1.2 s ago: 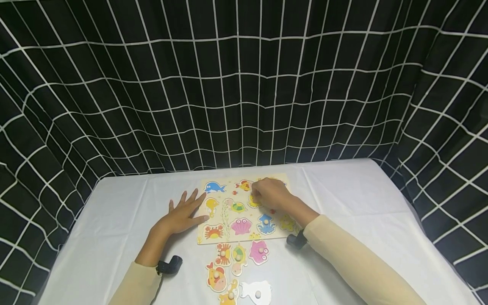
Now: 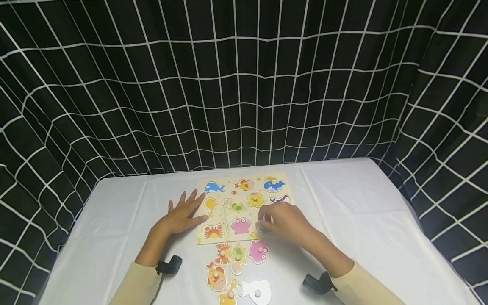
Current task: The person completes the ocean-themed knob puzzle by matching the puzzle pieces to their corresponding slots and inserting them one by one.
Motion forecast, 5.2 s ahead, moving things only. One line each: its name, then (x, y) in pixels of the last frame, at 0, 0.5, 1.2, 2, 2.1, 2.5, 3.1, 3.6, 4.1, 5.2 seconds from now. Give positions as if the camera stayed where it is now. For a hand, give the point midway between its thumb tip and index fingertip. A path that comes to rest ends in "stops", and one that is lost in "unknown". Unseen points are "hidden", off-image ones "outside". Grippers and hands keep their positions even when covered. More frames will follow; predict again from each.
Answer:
pink shell puzzle piece: (258, 252) (258, 252) (258, 252) (258, 253) (259, 253) (260, 254) (261, 253) (257, 242) (249, 230) (240, 225)
right hand: (268, 216) (268, 237) (268, 242) (270, 239) (270, 239) (271, 241) (272, 240) (269, 230) (260, 220) (250, 215)

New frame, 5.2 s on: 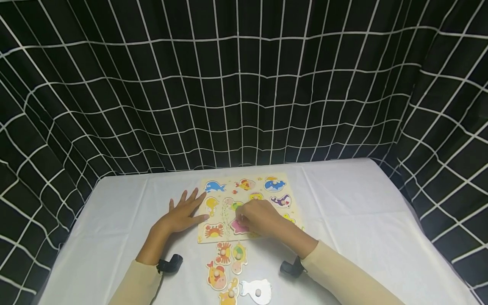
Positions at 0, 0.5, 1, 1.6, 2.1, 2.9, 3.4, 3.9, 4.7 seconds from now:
green turtle puzzle piece: (239, 258) (239, 258) (239, 258) (239, 258) (239, 258) (239, 260) (237, 256) (241, 236) (236, 214)
right hand: (251, 215) (251, 216) (251, 216) (251, 224) (250, 243) (249, 246) (250, 243) (255, 228) (252, 208)

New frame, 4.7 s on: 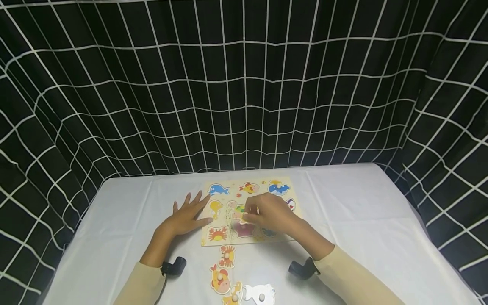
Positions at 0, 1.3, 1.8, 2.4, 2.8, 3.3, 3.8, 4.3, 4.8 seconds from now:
green turtle puzzle piece: (240, 217) (237, 208) stops
right hand: (256, 211) (251, 201) (249, 201) (248, 201) (249, 202) (243, 227) (237, 251) (239, 249) (239, 247)

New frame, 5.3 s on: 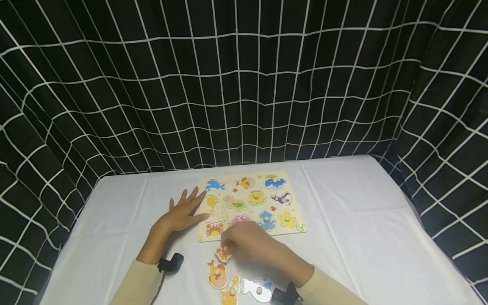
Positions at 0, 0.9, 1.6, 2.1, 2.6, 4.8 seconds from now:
orange crab puzzle piece: (224, 251) (219, 231) (213, 229) stops
right hand: (237, 240) (232, 224) (226, 221) (225, 220) (224, 221) (268, 280)

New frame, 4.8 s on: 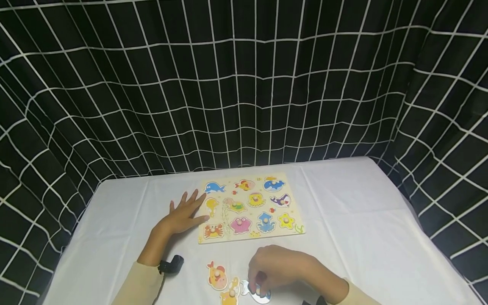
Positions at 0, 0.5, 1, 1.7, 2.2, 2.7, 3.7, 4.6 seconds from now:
blue whale puzzle piece: (258, 291) (258, 284) (258, 264) (258, 265) (252, 268) (241, 239) (223, 193) (215, 187)
right hand: (267, 281) (268, 272) (264, 252) (264, 253) (261, 253) (255, 228) (235, 188) (227, 181)

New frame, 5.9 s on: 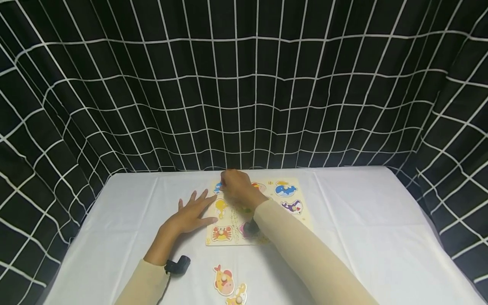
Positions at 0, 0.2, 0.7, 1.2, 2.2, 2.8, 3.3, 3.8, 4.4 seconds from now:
orange and pink fish puzzle piece: (223, 281) (223, 281) (223, 281) (223, 281) (223, 281) (225, 281) (230, 277) (230, 276) (234, 269)
right hand: (234, 185) (234, 181) (241, 188) (242, 213) (236, 265) (238, 269) (242, 264) (244, 265) (247, 254)

